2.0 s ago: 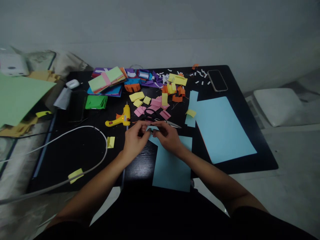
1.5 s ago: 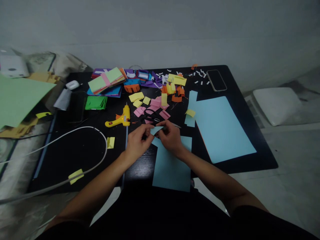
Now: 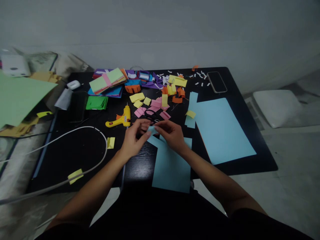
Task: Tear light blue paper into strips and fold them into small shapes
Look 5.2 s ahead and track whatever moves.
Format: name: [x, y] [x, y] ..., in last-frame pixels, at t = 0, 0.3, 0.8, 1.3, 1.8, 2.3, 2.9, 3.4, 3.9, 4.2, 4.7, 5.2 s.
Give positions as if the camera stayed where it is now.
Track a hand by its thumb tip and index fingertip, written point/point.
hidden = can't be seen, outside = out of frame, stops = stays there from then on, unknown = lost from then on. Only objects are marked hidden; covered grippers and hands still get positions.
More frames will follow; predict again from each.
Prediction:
small light blue paper piece: [152, 130] [153, 131] [153, 130] [153, 131] [154, 132] [154, 130] [152, 128] [154, 130] [161, 120] [154, 130] [152, 129] [151, 131]
left hand: [151, 132]/[151, 123] [152, 128]/[151, 127] [152, 130]/[151, 126] [151, 128]/[152, 129] [151, 129]/[152, 129] [151, 127]/[151, 128] [148, 125]/[149, 126] [152, 128]/[152, 130] [143, 123]/[144, 125] [151, 127]/[151, 128] [151, 128]/[149, 128] [152, 130]/[151, 128]
right hand: [154, 128]/[155, 126] [154, 129]/[154, 126] [153, 128]/[153, 127] [153, 129]/[153, 128] [154, 128]/[154, 128] [155, 127]/[155, 127] [155, 126]/[154, 126] [154, 127]/[155, 127] [163, 118]/[164, 118] [154, 127]/[154, 127] [153, 129]/[155, 127] [152, 131]/[153, 129]

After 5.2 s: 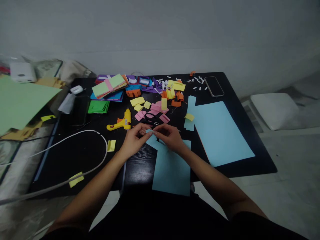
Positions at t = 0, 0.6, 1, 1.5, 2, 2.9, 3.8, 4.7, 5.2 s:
left hand: [152, 133]/[151, 130] [150, 132]/[151, 132] [149, 134]/[148, 132] [153, 132]/[152, 131] [153, 132]/[153, 131] [147, 128]/[147, 131] [153, 133]/[152, 129] [149, 132]/[150, 130] [150, 130]/[148, 130]
right hand: [152, 133]/[153, 132] [155, 132]/[155, 130] [153, 133]/[155, 131] [153, 133]/[155, 131] [152, 132]/[154, 132] [149, 140]/[152, 132] [151, 136]/[153, 132] [153, 133]/[154, 129] [153, 134]/[155, 127]

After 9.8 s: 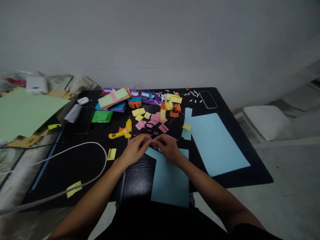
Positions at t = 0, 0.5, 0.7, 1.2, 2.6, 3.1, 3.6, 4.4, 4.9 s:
small light blue paper piece: [152, 140] [152, 140] [152, 140] [152, 137] [152, 138] [152, 139] [152, 138] [157, 136] [158, 134]
yellow hot glue gun: [125, 132] [125, 132] [125, 132] [125, 132] [125, 132] [125, 132] [125, 132] [127, 130] [131, 125]
left hand: [151, 141]/[151, 141] [151, 140]/[150, 142] [150, 140]/[150, 141] [151, 140]/[152, 136] [152, 141]/[150, 143] [151, 142]/[150, 144] [151, 140]/[149, 145] [124, 134]/[124, 125] [129, 132]/[130, 125]
right hand: [152, 140]/[153, 143] [151, 140]/[153, 142] [151, 140]/[153, 142] [152, 141]/[154, 135] [153, 140]/[154, 143] [153, 141]/[154, 142] [151, 140]/[152, 140] [157, 134]/[157, 130] [155, 137]/[160, 135]

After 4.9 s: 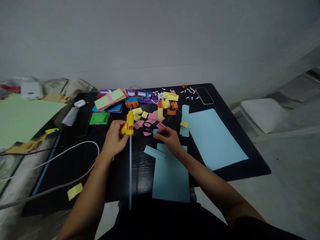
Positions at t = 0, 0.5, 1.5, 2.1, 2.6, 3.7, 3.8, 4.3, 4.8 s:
small light blue paper piece: [156, 133] [150, 139] [149, 143] [150, 141] [150, 140] [151, 140] [151, 140] [150, 140] [153, 135]
yellow hot glue gun: [128, 125] [132, 133] [135, 136] [137, 136] [138, 136] [142, 139] [142, 139] [138, 135] [135, 133]
left hand: [127, 132]/[127, 125] [144, 134]/[141, 134] [150, 141]/[143, 140] [149, 139]/[143, 138] [149, 139]/[144, 137] [150, 141]/[147, 139] [150, 141]/[147, 139] [149, 138]/[144, 137] [144, 133]/[141, 133]
right hand: [153, 135]/[158, 133] [151, 138]/[155, 135] [150, 142]/[151, 138] [147, 145]/[153, 139] [148, 142]/[153, 138] [147, 142]/[151, 144] [147, 142]/[152, 144] [147, 143]/[150, 146] [153, 137]/[157, 130]

